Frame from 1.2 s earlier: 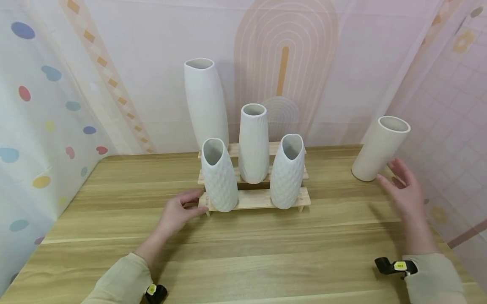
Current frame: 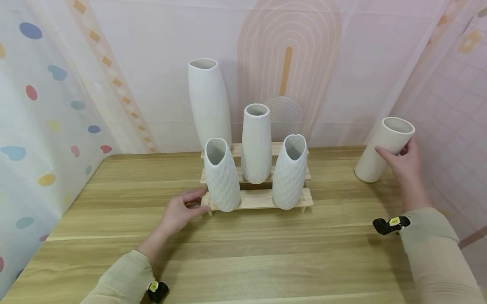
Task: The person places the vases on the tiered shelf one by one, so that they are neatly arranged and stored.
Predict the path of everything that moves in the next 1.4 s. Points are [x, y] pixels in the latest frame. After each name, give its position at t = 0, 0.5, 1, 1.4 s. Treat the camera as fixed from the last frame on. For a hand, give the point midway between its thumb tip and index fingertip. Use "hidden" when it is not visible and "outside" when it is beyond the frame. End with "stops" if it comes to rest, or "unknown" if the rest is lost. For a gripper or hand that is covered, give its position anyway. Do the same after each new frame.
smooth white cylindrical vase: [384, 149] [378, 156] [368, 150] [359, 136]
right hand: [373, 138] [370, 142] [357, 137] [350, 123]

